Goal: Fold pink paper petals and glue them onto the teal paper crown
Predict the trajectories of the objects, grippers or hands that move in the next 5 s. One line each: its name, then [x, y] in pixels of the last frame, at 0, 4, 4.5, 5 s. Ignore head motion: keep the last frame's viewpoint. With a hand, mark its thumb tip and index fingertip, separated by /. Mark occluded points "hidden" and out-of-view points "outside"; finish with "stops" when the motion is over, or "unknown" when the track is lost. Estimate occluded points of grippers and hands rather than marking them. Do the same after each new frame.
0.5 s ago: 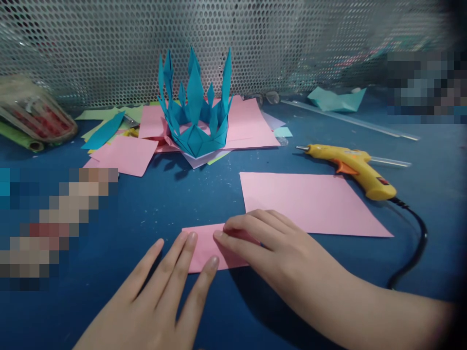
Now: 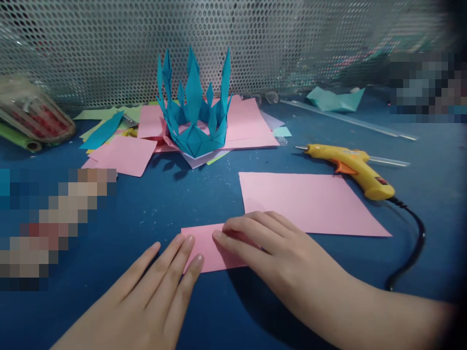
left hand: [222, 320]/[224, 269] [179, 228]/[179, 248] [194, 210]/[186, 222] [222, 261]/[218, 223]
right hand: [265, 244]/[243, 243] [308, 242]/[287, 270] [306, 239]/[288, 270] [263, 263]/[250, 224]

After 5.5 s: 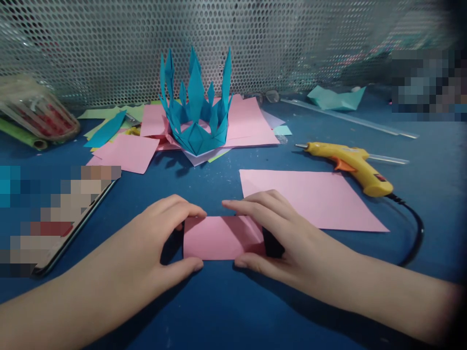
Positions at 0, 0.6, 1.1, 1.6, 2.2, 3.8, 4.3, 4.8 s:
small folded pink paper: [223, 238] [218, 241] [217, 229] [218, 227] [218, 226] [219, 230] [221, 223] [223, 216]
right hand: [264, 251]/[249, 210] [277, 250]/[268, 259] [275, 234]/[253, 237] [271, 240]/[248, 242] [269, 240]/[245, 241] [295, 250]/[276, 267] [309, 239]/[305, 265] [273, 226]/[255, 227]

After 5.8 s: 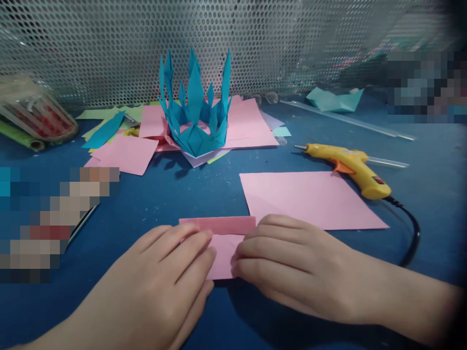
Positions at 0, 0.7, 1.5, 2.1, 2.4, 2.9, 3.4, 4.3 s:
small folded pink paper: [219, 246] [223, 240] [222, 231] stops
left hand: [231, 272]/[243, 257] [216, 273]/[243, 257] [209, 275]/[240, 246] [244, 332]/[242, 250] [238, 331]/[241, 246] outside/[233, 252] [204, 345]/[227, 256] [226, 343]/[236, 262]
right hand: [274, 268]/[264, 276] [283, 245]/[253, 250] [273, 224]/[252, 229] [268, 224]/[253, 230] [270, 225]/[254, 229] [270, 224]/[255, 229] [269, 230]/[247, 235] [267, 243]/[238, 255]

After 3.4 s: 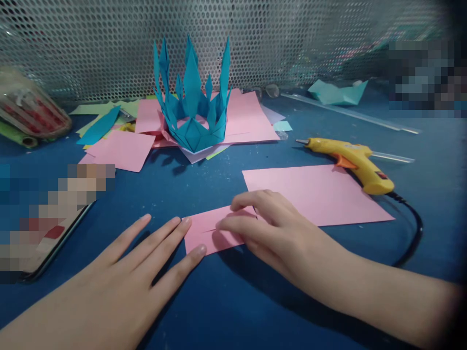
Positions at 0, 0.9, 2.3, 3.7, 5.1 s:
left hand: [202, 344]/[225, 255] [224, 343]/[235, 260] [230, 331]/[237, 261] [228, 321]/[250, 247] [227, 343]/[253, 251]
right hand: [269, 228]/[245, 233] [267, 241]/[236, 253] [300, 219]/[279, 247] [273, 219]/[260, 229] [277, 223]/[259, 236]

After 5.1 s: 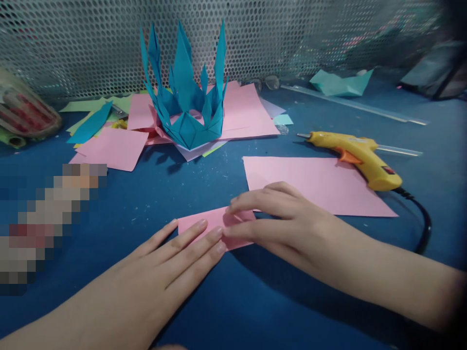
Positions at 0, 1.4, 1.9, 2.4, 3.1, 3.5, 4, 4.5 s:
small folded pink paper: [217, 231] [217, 232] [217, 233] [219, 241] [221, 257] [216, 262] [215, 257] [215, 255]
right hand: [275, 226]/[256, 239] [315, 220]/[299, 252] [303, 228]/[283, 244] [305, 238]/[257, 246] [273, 262]/[253, 263] [265, 279]/[240, 277] [253, 256]/[246, 268] [253, 250]/[243, 266]

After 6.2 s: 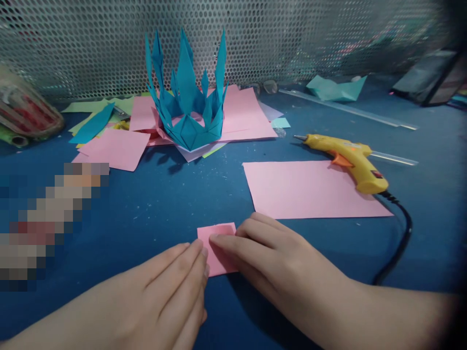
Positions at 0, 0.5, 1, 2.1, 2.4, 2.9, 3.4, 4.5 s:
right hand: [261, 248]/[241, 247] [257, 247]/[240, 248] [252, 252]/[241, 255] [252, 243]/[238, 225] [251, 244]/[244, 227] [267, 234]/[238, 216] [262, 248]/[235, 207] [259, 248]/[242, 249]

